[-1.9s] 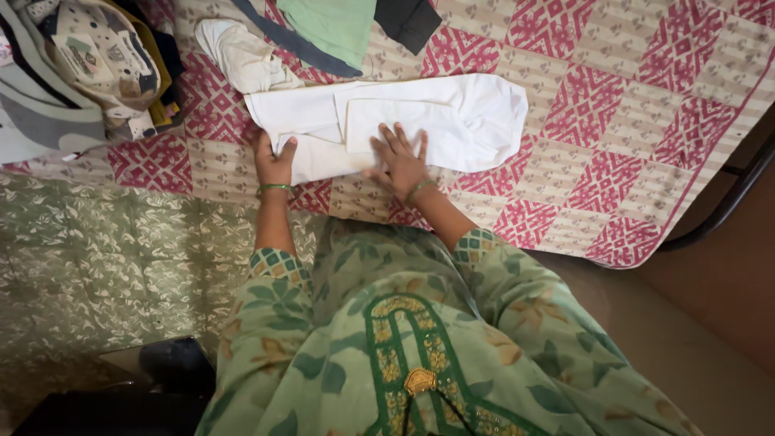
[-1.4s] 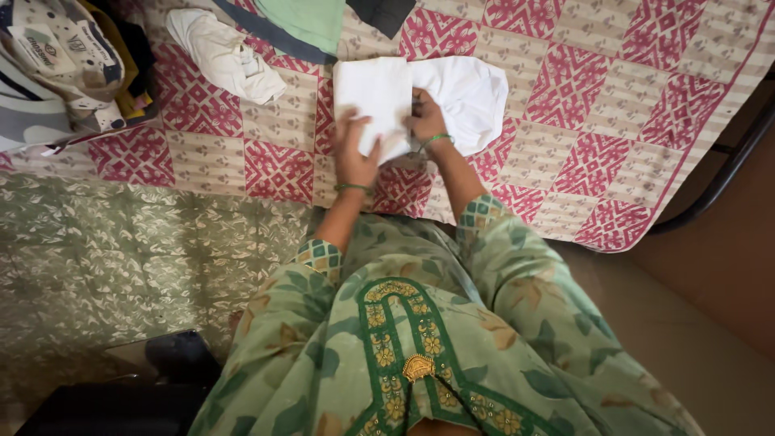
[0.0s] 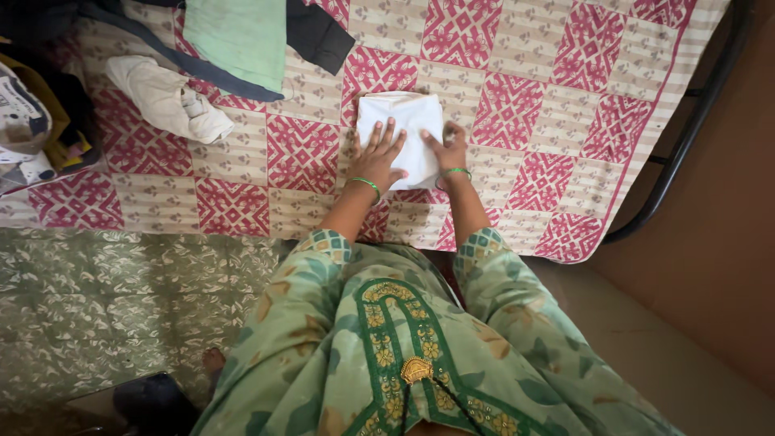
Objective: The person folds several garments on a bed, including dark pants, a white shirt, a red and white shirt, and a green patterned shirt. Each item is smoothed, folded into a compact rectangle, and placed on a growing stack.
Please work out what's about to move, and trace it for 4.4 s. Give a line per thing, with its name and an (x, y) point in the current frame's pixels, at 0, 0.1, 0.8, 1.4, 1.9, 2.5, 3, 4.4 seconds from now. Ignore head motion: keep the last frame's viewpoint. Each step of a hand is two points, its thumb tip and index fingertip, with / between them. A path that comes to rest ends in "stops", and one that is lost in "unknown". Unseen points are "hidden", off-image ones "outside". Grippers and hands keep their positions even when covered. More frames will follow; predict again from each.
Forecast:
white shirt (first, already partly folded): (401, 137) (393, 143) (173, 361) outside outside outside outside outside
left hand: (405, 175)/(402, 132) (406, 155)/(389, 119) (252, 232)/(271, 156) outside/(49, 384) (64, 382)/(75, 314) outside outside outside
right hand: (427, 136)/(440, 127) (408, 137)/(419, 124) (261, 335)/(228, 248) outside/(57, 402) outside outside outside outside

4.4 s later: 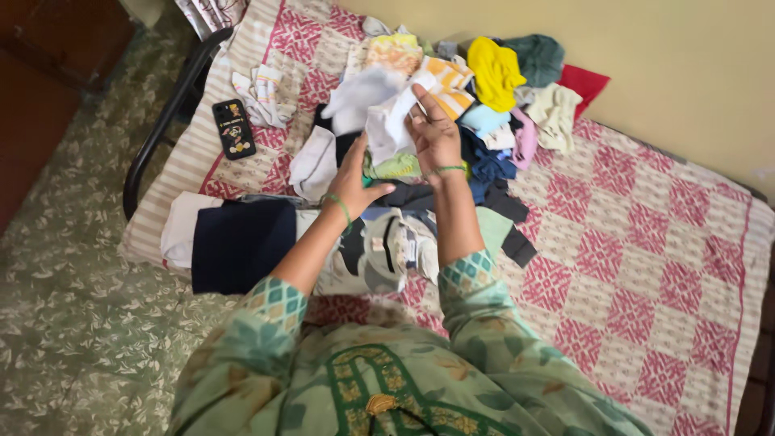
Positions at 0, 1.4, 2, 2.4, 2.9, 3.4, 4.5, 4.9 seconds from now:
white long-sleeved collared shirt with buttons: (373, 109) (597, 296) (596, 299) (587, 278) (609, 293) (550, 295) (603, 299) (581, 285)
left hand: (392, 188)/(362, 131) (655, 259)/(638, 222) (651, 274)/(642, 250) (670, 266)/(653, 238) (684, 267)/(646, 246) (689, 306)/(648, 285) (644, 307)/(641, 254) (636, 287)/(619, 274)
right hand: (414, 122)/(417, 91) outside (685, 338)/(705, 334) (681, 321)/(693, 320) (766, 310)/outside (586, 293)/(627, 259) (678, 292)/(730, 279) (624, 311)/(686, 288)

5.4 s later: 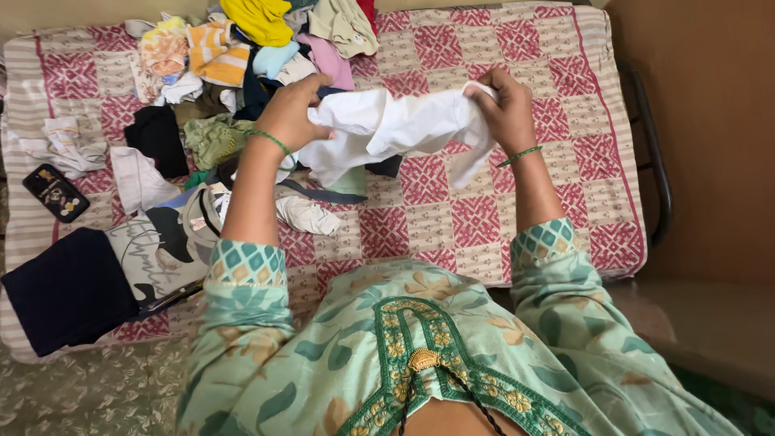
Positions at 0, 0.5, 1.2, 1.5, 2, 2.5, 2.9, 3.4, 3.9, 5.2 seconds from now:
white long-sleeved collared shirt with buttons: (397, 127) (484, 110) (414, 205) (400, 208) (392, 211) (394, 225) (395, 228) (398, 213) (399, 212) (404, 219)
left hand: (336, 138)/(332, 80) (408, 84)/(406, 73) (327, 231)/(319, 219) (351, 277)/(340, 280) (315, 276)/(309, 281) (314, 296)/(305, 300) (317, 278)/(324, 285) (306, 237)/(295, 230) (329, 252)/(324, 247) (322, 250)/(320, 249)
right hand: (471, 89)/(479, 91) (571, 112)/(585, 110) (379, 315)/(356, 298) (415, 292)/(411, 281) (461, 271)/(478, 266) (468, 273)/(475, 271) (474, 283)/(483, 277) (491, 241)/(495, 239) (466, 255)/(463, 240) (488, 238)/(487, 236)

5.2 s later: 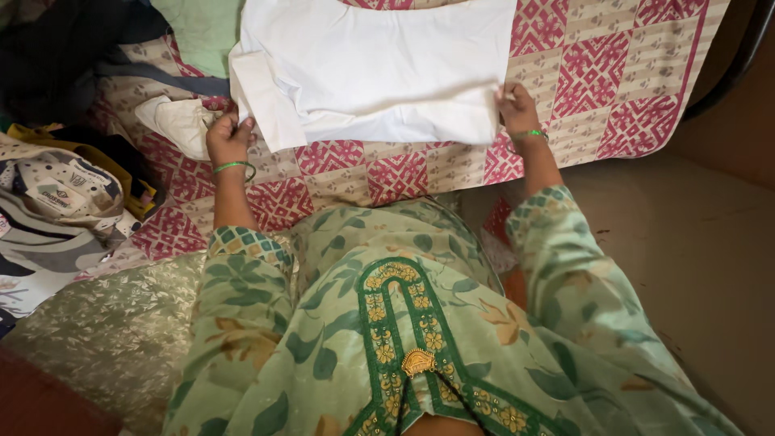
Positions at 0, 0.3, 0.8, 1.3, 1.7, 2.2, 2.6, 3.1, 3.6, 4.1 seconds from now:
white long-sleeved collared shirt with buttons: (373, 73) (372, 62) (358, 63) (342, 76) (319, 85) (348, 58) (347, 64) (346, 76) (350, 73) (359, 65)
left hand: (252, 117)/(248, 116) (257, 129)/(245, 117) (262, 123)/(243, 118) (254, 122)/(237, 123) (303, 146)/(310, 127) (275, 135)/(243, 113) (332, 155)/(317, 132) (261, 112)/(278, 110) (283, 134)/(277, 144) (316, 132)/(288, 90)
right hand: (495, 97)/(494, 90) (472, 127)/(491, 91) (405, 106)/(391, 87) (289, 2)/outside (292, 85)/(292, 66) (424, 134)/(452, 98) (271, 100)/(287, 98) (367, 141)/(359, 116) (407, 113)/(390, 74) (374, 136)/(376, 101)

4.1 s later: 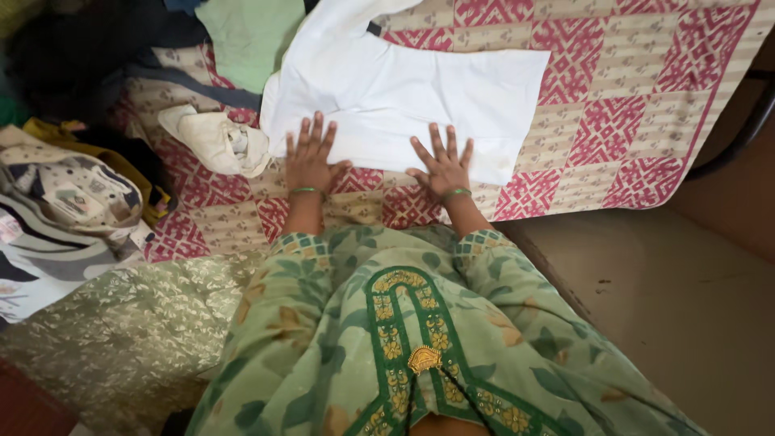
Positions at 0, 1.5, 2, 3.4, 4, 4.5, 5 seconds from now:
white long-sleeved collared shirt with buttons: (406, 107) (384, 131) (379, 134) (385, 136) (354, 137) (341, 148) (345, 142)
left hand: (353, 160)/(333, 119) (296, 188)/(284, 174) (289, 77)/(269, 75) (349, 137)/(319, 86) (267, 171)/(225, 162) (277, 207)/(259, 183) (271, 140)/(273, 115)
right hand: (406, 170)/(411, 139) (452, 104)/(441, 94) (456, 137)/(449, 128) (427, 130)/(472, 105) (391, 151)/(418, 116) (285, 227)/(279, 204) (305, 232)/(289, 213)

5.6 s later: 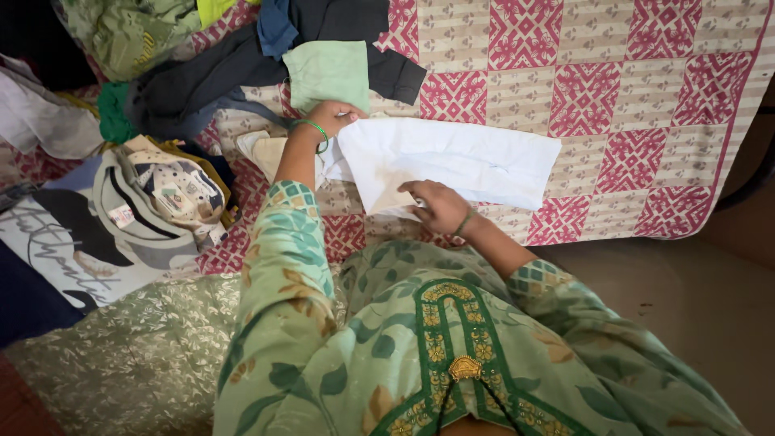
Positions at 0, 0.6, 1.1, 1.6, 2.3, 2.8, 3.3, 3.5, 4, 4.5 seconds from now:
white long-sleeved collared shirt with buttons: (442, 163) (476, 155) (479, 151) (478, 152) (492, 155) (454, 147) (418, 142) (423, 135) (400, 139) (379, 188)
left hand: (358, 119)/(362, 110) (418, 136)/(413, 142) (441, 120)/(439, 102) (448, 156)/(431, 114) (503, 168)/(486, 145) (449, 146)/(448, 137) (362, 126)/(357, 115) (399, 137)/(390, 105) (373, 146)/(354, 117) (355, 179)/(373, 153)
right hand: (411, 211)/(401, 190) (521, 146)/(536, 130) (523, 145)/(547, 121) (477, 161)/(491, 127) (573, 166)/(582, 169) (461, 170)/(465, 147) (419, 168)/(420, 132) (409, 170)/(412, 134) (433, 161)/(459, 144) (356, 300)/(347, 262)

